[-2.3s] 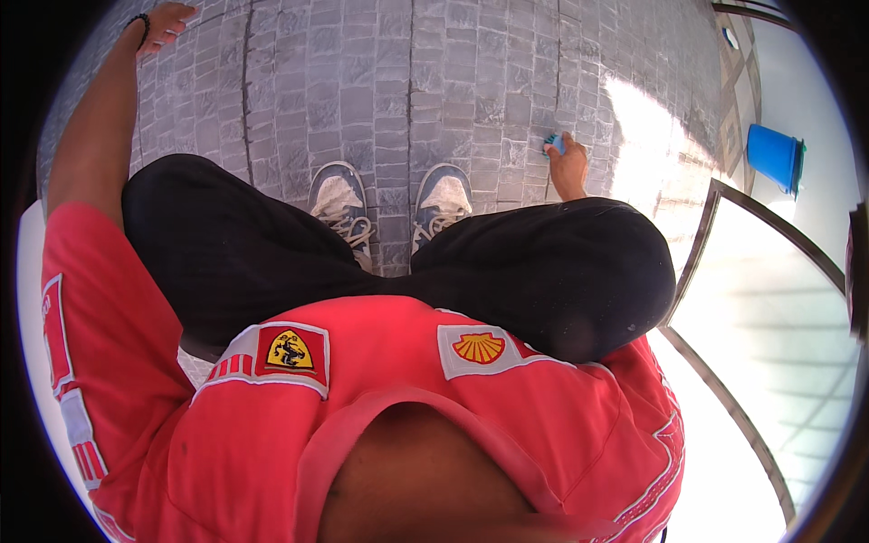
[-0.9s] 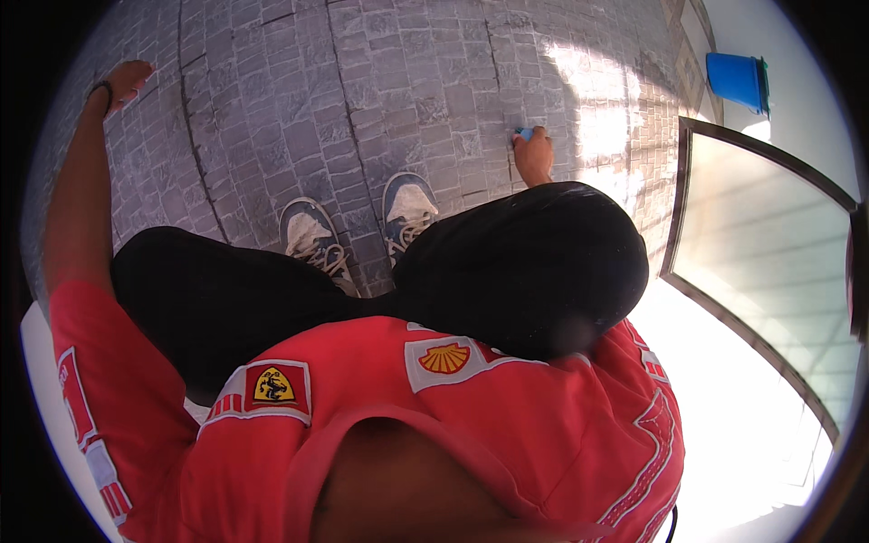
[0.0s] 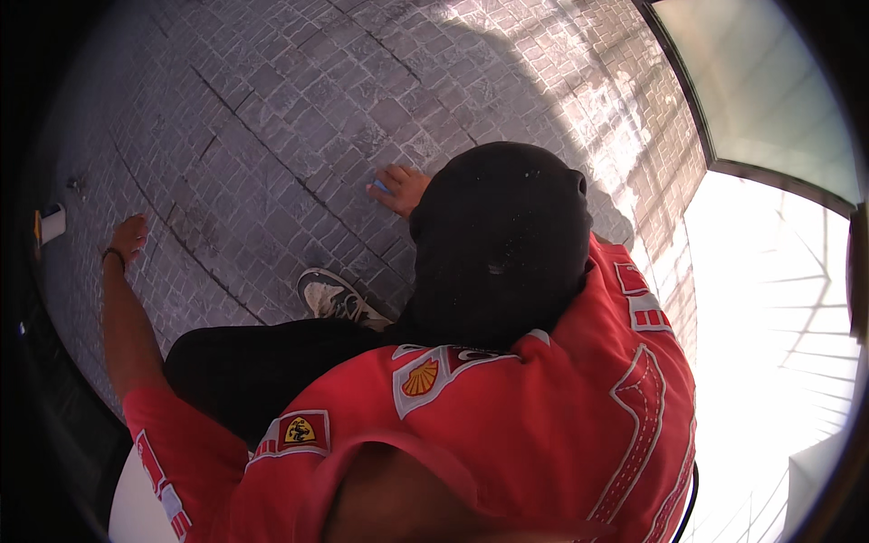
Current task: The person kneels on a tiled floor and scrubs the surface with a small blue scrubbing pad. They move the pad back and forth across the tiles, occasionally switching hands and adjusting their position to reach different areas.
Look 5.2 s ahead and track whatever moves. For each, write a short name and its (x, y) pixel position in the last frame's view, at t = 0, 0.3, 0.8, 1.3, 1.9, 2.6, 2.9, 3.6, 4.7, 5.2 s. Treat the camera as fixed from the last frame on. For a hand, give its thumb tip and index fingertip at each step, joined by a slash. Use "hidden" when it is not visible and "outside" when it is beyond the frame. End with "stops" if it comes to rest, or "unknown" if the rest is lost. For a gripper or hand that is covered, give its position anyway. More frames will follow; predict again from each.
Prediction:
small blue scrub brush: (382, 186) (525, 88) (548, 93) (517, 110) (577, 110) (617, 173) (614, 190) (614, 178) (612, 165) (598, 172)
left hand: (141, 219)/(144, 217) (131, 230)/(135, 232) (155, 197)/(150, 186) (232, 190)/(227, 174) (211, 205)/(205, 196) (226, 184)/(220, 174) (210, 205)/(205, 197) (211, 189)/(207, 183) (216, 176)/(212, 168) (198, 180)/(195, 176)
right hand: (401, 181)/(387, 166) (524, 101)/(521, 84) (551, 102)/(550, 96) (530, 104)/(529, 94) (575, 121)/(579, 106) (610, 183)/(618, 169) (618, 185)/(620, 172) (611, 182)/(619, 171) (608, 172)/(618, 165) (583, 182)/(595, 166)

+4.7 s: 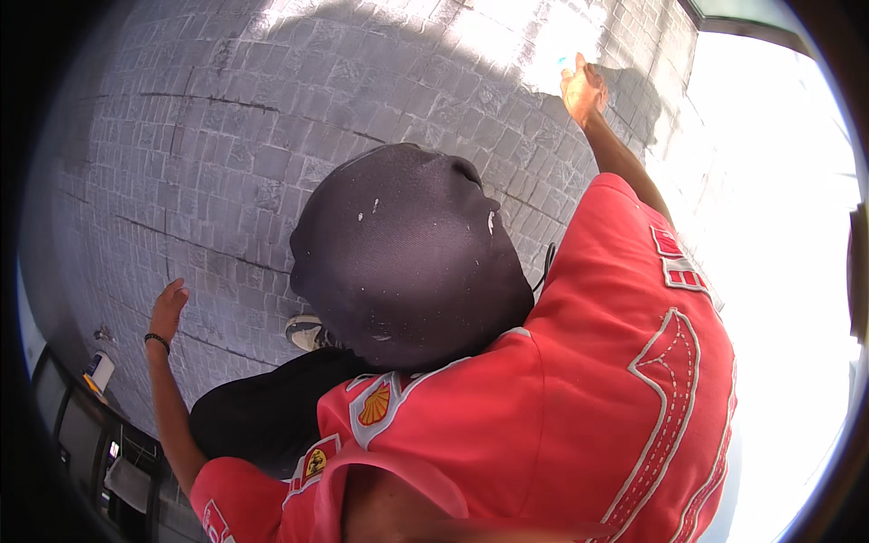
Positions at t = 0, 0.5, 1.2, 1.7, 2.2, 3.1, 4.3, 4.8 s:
small blue scrub brush: (566, 65) (544, 87) (506, 137) (501, 142) (508, 136) (514, 102) (251, 200) (272, 227)
left hand: (183, 292)/(180, 280) (176, 298)/(174, 290) (183, 296)/(180, 287) (179, 298)/(177, 288) (182, 297)/(180, 287) (180, 305)/(179, 295) (179, 288)/(168, 271) (277, 245)/(262, 202)
right hand: (564, 77)/(575, 62) (529, 106)/(536, 82) (501, 137)/(518, 122) (498, 145)/(524, 128) (503, 137)/(522, 117) (496, 113)/(517, 90) (256, 188)/(256, 158) (296, 223)/(276, 188)

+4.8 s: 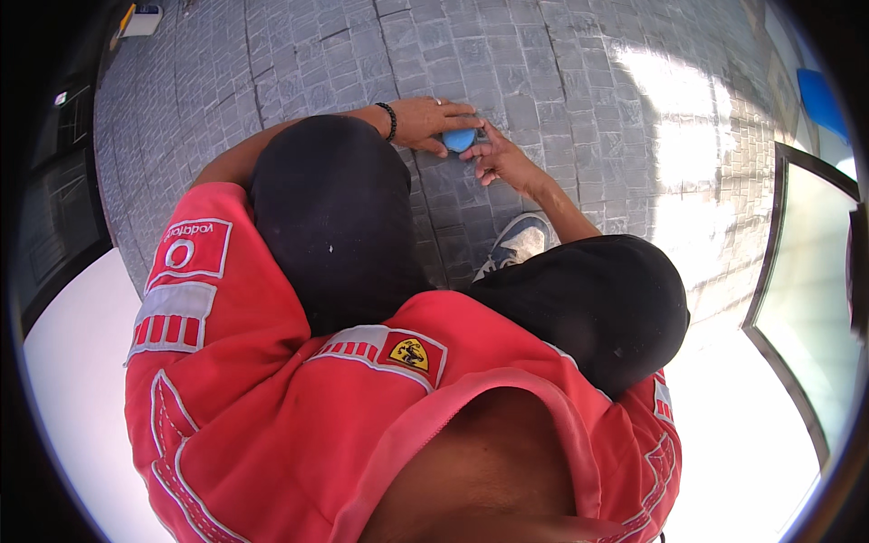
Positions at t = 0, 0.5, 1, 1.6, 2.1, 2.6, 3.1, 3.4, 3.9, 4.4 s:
small blue scrub brush: (459, 137) (274, 104) (406, 32) (349, 128) (335, 102) (322, 77) (326, 102) (329, 55) (346, 78) (368, 37)
left hand: (442, 150)/(481, 117) (284, 106)/(264, 97) (406, 43)/(387, 27) (346, 116)/(334, 101) (340, 65)/(327, 43) (330, 82)/(318, 65) (324, 109)/(316, 83) (328, 59)/(331, 37) (347, 86)/(358, 60) (361, 47)/(355, 25)
right hand: (480, 161)/(485, 120) (594, 84)/(582, 61) (486, 90)/(514, 75) (483, 92)/(512, 76) (478, 89)/(507, 74) stops

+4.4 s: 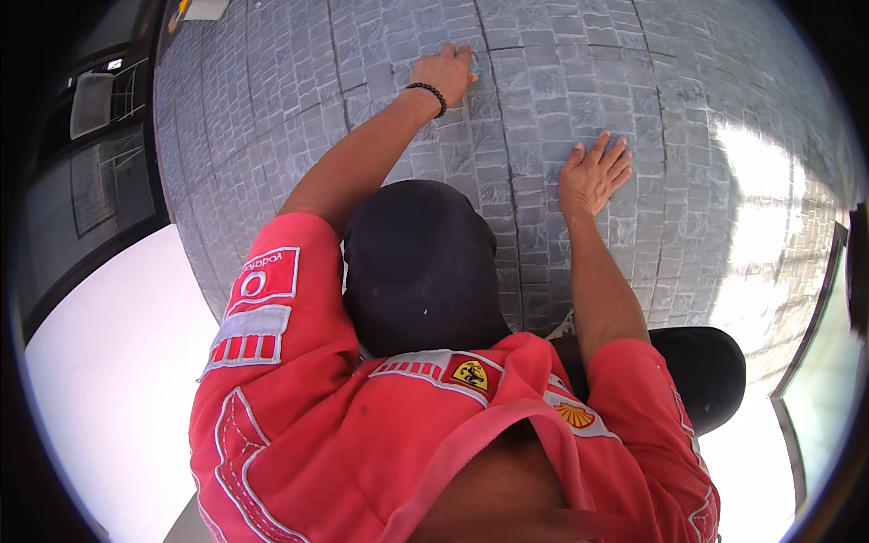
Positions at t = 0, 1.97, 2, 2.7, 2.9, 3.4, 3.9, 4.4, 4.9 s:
small blue scrub brush: (472, 67) (427, 113) (458, 109) (466, 132) (468, 139) (450, 126) (448, 116) (431, 126) (412, 113)
left hand: (465, 77)/(459, 51) (417, 124)/(403, 102) (455, 121)/(443, 95) (481, 136)/(492, 125) (468, 127)/(475, 118) (454, 138)/(448, 107) (446, 132)/(445, 104) (439, 138)/(444, 110) (416, 126)/(418, 99)

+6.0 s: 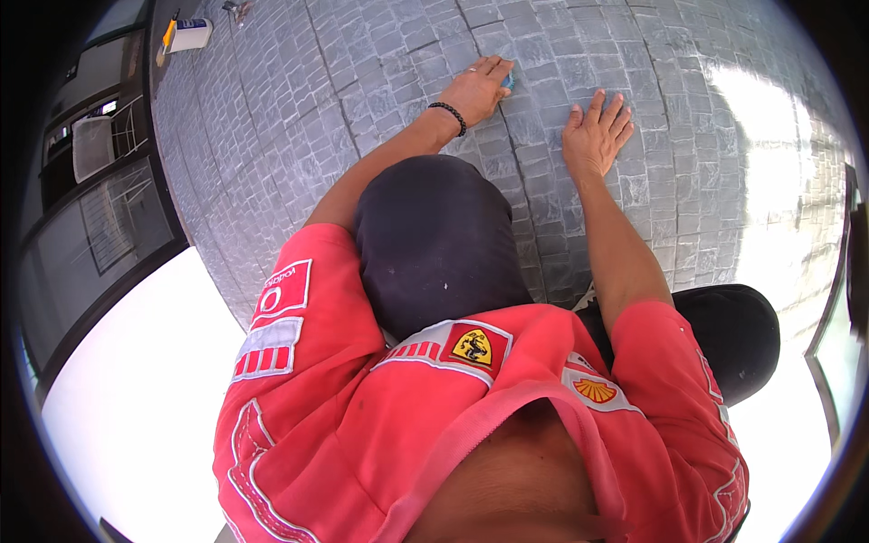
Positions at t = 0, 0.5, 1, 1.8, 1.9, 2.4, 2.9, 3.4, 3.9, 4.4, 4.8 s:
small blue scrub brush: (505, 80) (455, 118) (459, 114) (507, 84) (483, 90) (421, 148) (531, 134) (441, 168) (386, 198) (475, 194) (545, 177)
left hand: (493, 94)/(495, 68) (454, 130)/(453, 105) (451, 111)/(424, 81) (371, 232)/(376, 227) (330, 213)/(323, 211) (303, 182)/(287, 192) (304, 181)/(288, 191) unknown

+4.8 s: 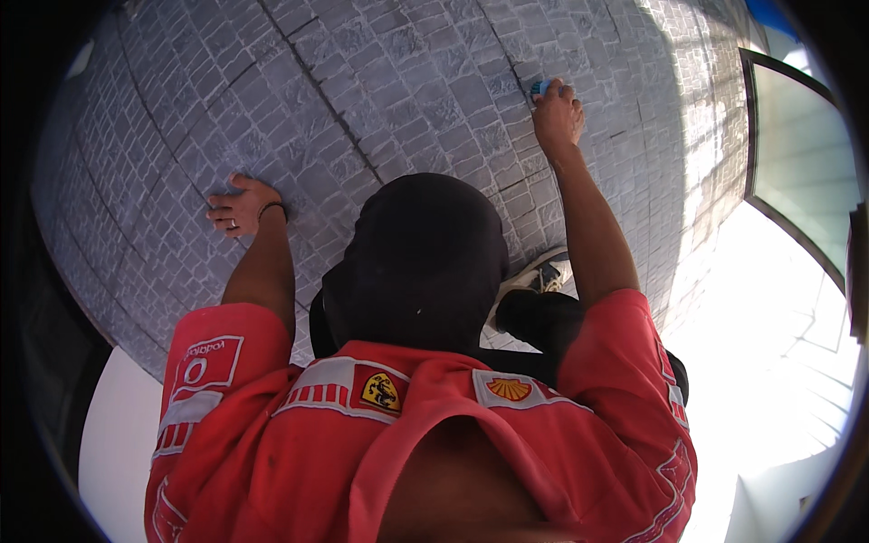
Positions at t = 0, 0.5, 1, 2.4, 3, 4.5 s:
small blue scrub brush: (540, 90) (558, 98) (521, 118) (498, 38) (493, 176) (632, 248)
left hand: (232, 176)/(210, 202) (231, 175)/(209, 202) (226, 176)/(205, 201) (228, 178)/(207, 203) (223, 179)/(201, 204) (765, 332)/(761, 312)
right hand: (517, 105)/(538, 86) (539, 110)/(559, 94) (500, 136)/(523, 122) (476, 58)/(503, 40) (485, 196)/(506, 168) (620, 251)/(636, 245)

